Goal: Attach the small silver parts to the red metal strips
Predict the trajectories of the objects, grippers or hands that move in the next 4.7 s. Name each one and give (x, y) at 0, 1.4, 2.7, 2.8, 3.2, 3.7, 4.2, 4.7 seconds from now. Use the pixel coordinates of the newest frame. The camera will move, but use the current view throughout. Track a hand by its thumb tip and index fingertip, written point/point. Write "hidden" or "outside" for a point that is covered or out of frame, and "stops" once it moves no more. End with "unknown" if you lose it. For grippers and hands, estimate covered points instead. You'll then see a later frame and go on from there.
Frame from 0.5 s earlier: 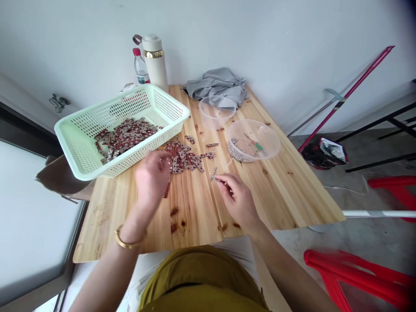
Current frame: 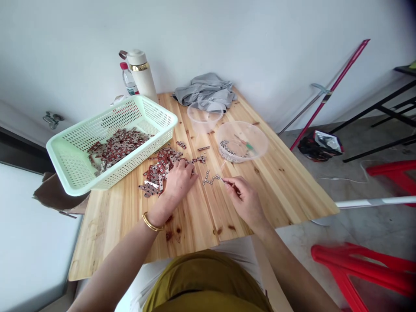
small red-handled screwdriver: (231, 185) (207, 183) (223, 175) (217, 177) (199, 186) (211, 184) (206, 186) (207, 188)
left hand: (195, 174)/(194, 172) (186, 187)/(189, 190) stops
right hand: (228, 184)/(221, 181) (203, 183)/(201, 185) (219, 175)/(218, 178) (211, 177)/(210, 180) (197, 185)/(197, 188) (209, 187)/(203, 181) (207, 189)/(201, 187) (206, 188)/(199, 187)

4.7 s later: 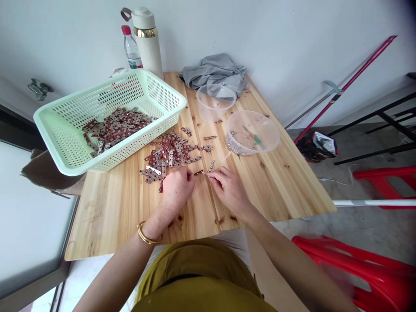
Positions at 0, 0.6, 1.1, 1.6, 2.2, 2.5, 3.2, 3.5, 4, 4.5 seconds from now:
small red-handled screwdriver: (212, 178) (205, 179) (222, 160) (214, 157) (201, 175) (199, 176) (200, 179) stops
right hand: (211, 178)/(204, 176) (206, 181)/(198, 179) (220, 161)/(217, 163) (217, 158)/(216, 161) (198, 174)/(196, 178) (197, 174)/(194, 178) (198, 177)/(190, 175) (205, 182)/(196, 176) (202, 185)/(194, 180) (204, 182)/(194, 176)

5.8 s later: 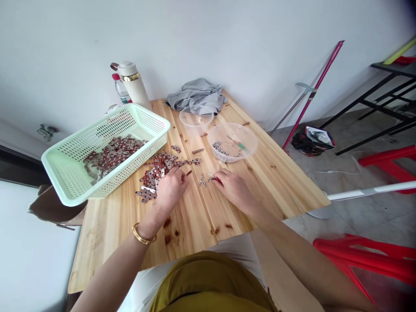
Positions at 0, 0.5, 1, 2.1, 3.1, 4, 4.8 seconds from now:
small red-handled screwdriver: (216, 179) (217, 177) (220, 181) (217, 191) (199, 194) (199, 189) (191, 188)
red metal strip: (187, 174) (182, 191) (182, 196) (182, 200) (186, 195) (185, 192) (183, 191)
left hand: (183, 177)/(184, 180) (181, 195)/(184, 188) (177, 195)/(179, 195) (181, 204)/(180, 204) (180, 197)/(182, 198) (178, 194)/(182, 196) (177, 193)/(182, 194)
right hand: (217, 179)/(215, 182) (217, 178)/(219, 183) (216, 180)/(217, 185) (211, 189)/(212, 193) (194, 193)/(196, 200) (195, 189)/(195, 193) (189, 188)/(189, 191)

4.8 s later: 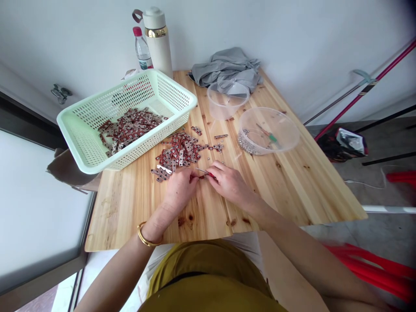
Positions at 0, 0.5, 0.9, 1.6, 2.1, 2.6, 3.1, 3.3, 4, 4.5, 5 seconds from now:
small red-handled screwdriver: (210, 174) (207, 179) (219, 158) (210, 168) (204, 175) (215, 171) (211, 176) (213, 175) (213, 175) (208, 180) (238, 170)
right hand: (208, 175)/(207, 178) (211, 180)/(209, 185) (216, 157)/(216, 160) (206, 169)/(208, 173) (204, 174)/(202, 179) (217, 175)/(209, 168) (214, 178)/(205, 174) (216, 176)/(206, 172) (214, 177)/(203, 172) (211, 181)/(202, 178) (229, 172)/(225, 165)

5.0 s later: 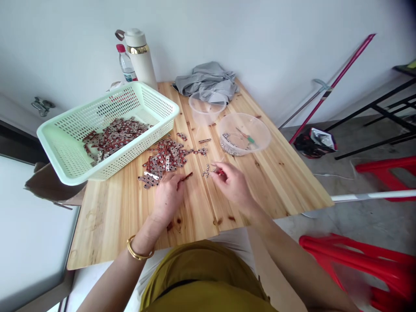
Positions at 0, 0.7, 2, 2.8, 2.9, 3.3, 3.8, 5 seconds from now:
small red-handled screwdriver: (219, 171) (208, 170) (193, 183) (197, 183) (195, 183) (207, 180) (230, 184) (205, 174)
red metal strip: hidden hidden hidden hidden hidden (157, 190) (158, 190) (184, 187)
left hand: (180, 181)/(186, 178) (182, 181)/(187, 180) (180, 181)/(185, 179) (180, 180)/(184, 179) (180, 181)/(184, 180) (151, 160)/(156, 156) (159, 192)/(156, 195) (180, 189)/(182, 191)
right hand: (212, 174)/(208, 167) (208, 170)/(208, 174) (196, 186)/(191, 186) (199, 183)/(193, 184) (198, 184)/(192, 185) (204, 182)/(200, 181) (224, 184)/(220, 183) (209, 174)/(207, 179)

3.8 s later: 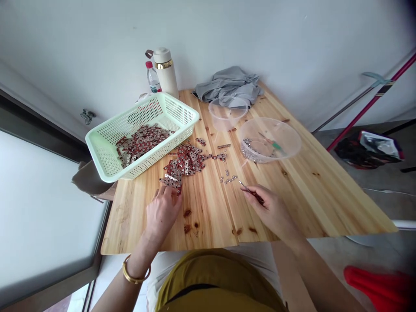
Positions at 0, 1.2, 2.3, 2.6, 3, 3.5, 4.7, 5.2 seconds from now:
small red-handled screwdriver: (252, 192) (224, 180) (216, 190) (222, 186) (220, 184) (220, 184) (223, 178) (218, 181)
red metal strip: (178, 192) (203, 192) (207, 182) stops
left hand: (179, 195)/(176, 197) (199, 194)/(201, 195) (205, 183)/(206, 184) (205, 183)/(207, 184) (205, 183)/(207, 184) (204, 183)/(206, 185) (203, 183)/(202, 185) (200, 182)/(206, 182)
right hand: (246, 192)/(241, 191) (228, 180)/(227, 185) (220, 190)/(210, 181) (224, 186)/(217, 183) (222, 187)/(215, 185) (223, 187)/(214, 184) (230, 178)/(226, 183) (214, 180)/(214, 184)

